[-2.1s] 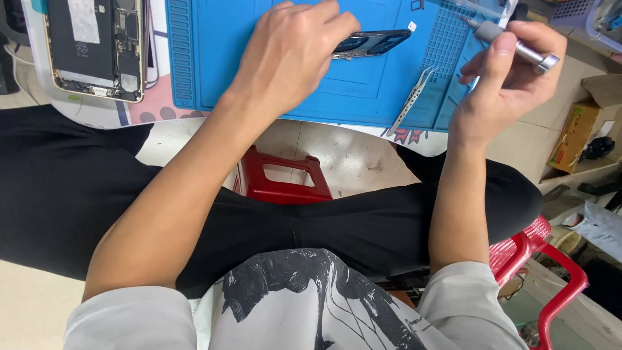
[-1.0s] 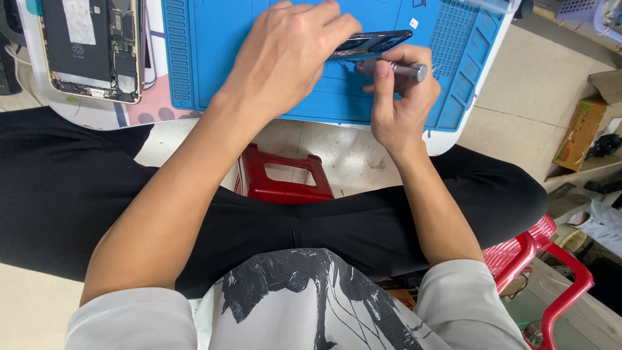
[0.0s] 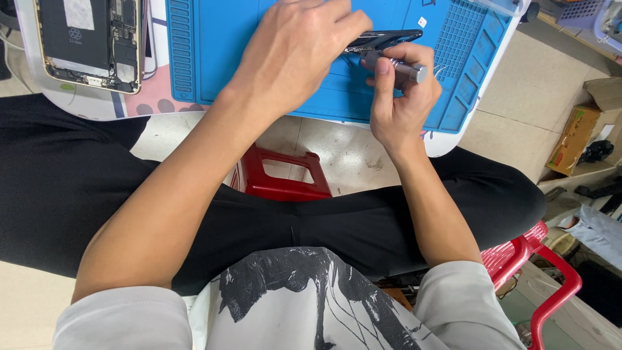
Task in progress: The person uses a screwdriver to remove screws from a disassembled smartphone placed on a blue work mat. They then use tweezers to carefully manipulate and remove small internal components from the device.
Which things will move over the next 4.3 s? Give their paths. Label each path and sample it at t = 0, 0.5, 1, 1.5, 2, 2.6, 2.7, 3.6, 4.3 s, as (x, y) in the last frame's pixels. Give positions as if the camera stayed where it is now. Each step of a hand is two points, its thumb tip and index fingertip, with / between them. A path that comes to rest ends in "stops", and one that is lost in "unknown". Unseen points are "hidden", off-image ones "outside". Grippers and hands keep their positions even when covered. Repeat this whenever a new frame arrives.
silver precision screwdriver: (395, 67) (396, 68) (394, 67) (395, 69) (387, 75) (381, 70) (381, 71) (384, 70) (381, 77)
right hand: (385, 59)/(388, 54) (386, 60)/(389, 56) (383, 60)/(387, 55) (384, 60)/(388, 56) (376, 71)/(380, 62) (371, 65)/(376, 57) (369, 64)/(374, 57) (373, 64)/(379, 57) (375, 71)/(375, 66)

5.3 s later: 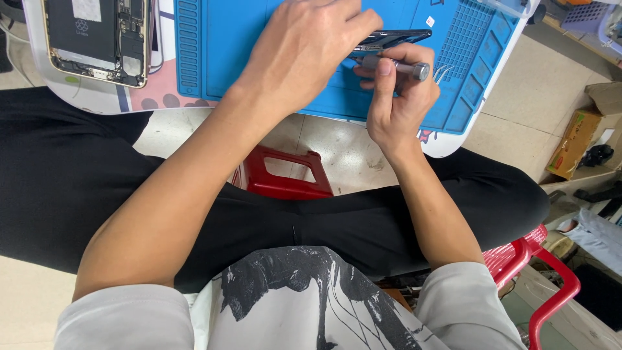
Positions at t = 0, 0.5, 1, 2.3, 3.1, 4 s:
silver precision screwdriver: (395, 66) (394, 62) (392, 61) (390, 61) (389, 58) (396, 48)
right hand: (387, 60)/(387, 57) (387, 56)/(389, 52) (383, 55)/(386, 51) (378, 53)/(382, 51) (376, 50)/(381, 47) (363, 39)/(390, 31)

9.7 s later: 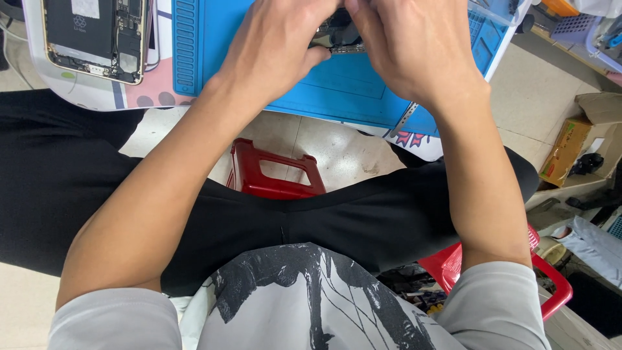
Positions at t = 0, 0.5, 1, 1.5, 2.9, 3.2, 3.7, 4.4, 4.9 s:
opened black smartphone chassis: (340, 33) (355, 36) (355, 28) (354, 34) (357, 33) (351, 37) (352, 39) stops
silver precision screwdriver: hidden (444, 32) (473, 46) (424, 51) (424, 52) (413, 48) (410, 44) stops
left hand: (326, 49)/(336, 8) (329, 46)/(344, 17) (337, 44)/outside (335, 33)/(337, 8) (344, 30)/outside (342, 25)/(338, 14) (341, 37)/(338, 27) (340, 25)/(345, 31) (349, 48)/(345, 30)

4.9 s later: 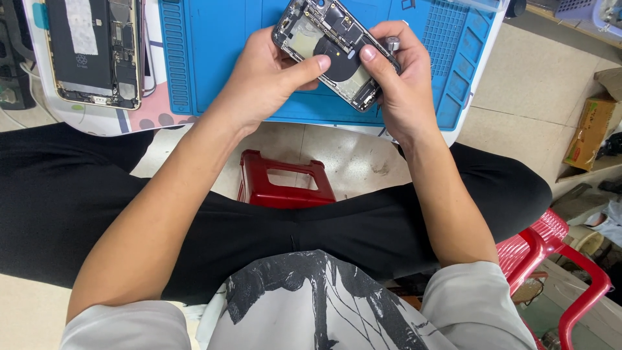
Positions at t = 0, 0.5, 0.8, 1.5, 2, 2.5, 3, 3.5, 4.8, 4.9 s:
opened black smartphone chassis: (336, 52) (333, 50) (331, 49) (311, 38) (321, 37) (325, 30) (322, 30) (329, 39) (327, 33) (326, 33)
silver precision screwdriver: (392, 45) (387, 44) (395, 44) (397, 56) (391, 61) (390, 63) (389, 60) (450, 67) hidden hidden
left hand: (329, 58)/(325, 41) (326, 59)/(318, 41) (329, 56)/(322, 30) (288, 51)/(285, 5) (307, 47)/(304, 6) (310, 45)/outside (310, 47)/outside (312, 44)/(306, 13) (308, 47)/(305, 1) (308, 45)/(305, 1)
right hand: (365, 49)/(371, 39) (355, 56)/(369, 38) (371, 45)/(373, 34) (351, 34)/(355, 35) (356, 38)/(355, 25) (358, 34)/(365, 13) (365, 29)/(362, 15) (478, 38)/(441, 13) unknown

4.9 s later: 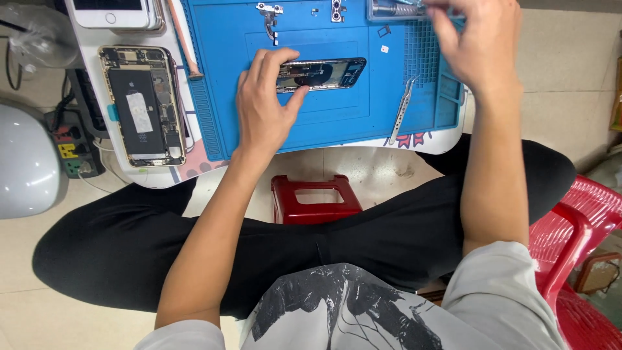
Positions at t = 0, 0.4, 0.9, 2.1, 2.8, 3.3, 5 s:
opened black smartphone chassis: (318, 75) (335, 81) (356, 99) (370, 105) (380, 113) (364, 119) (371, 115)
curved metal tweezers: (402, 110) (408, 113) (474, 109) (518, 149) (506, 170) (516, 195) (525, 186)
left hand: (306, 87)/(296, 57) (302, 89)/(299, 63) (303, 93)/(299, 56) (304, 101)/(290, 59) (308, 110)/(294, 55) (300, 108)/(276, 53) unknown
right hand: (434, 8)/(432, 7) (413, 117)/(406, 112) (460, 112)/(464, 100) (504, 151)/(494, 139) (485, 165)/(492, 155) (491, 189)/(500, 182) (486, 185)/(507, 171)

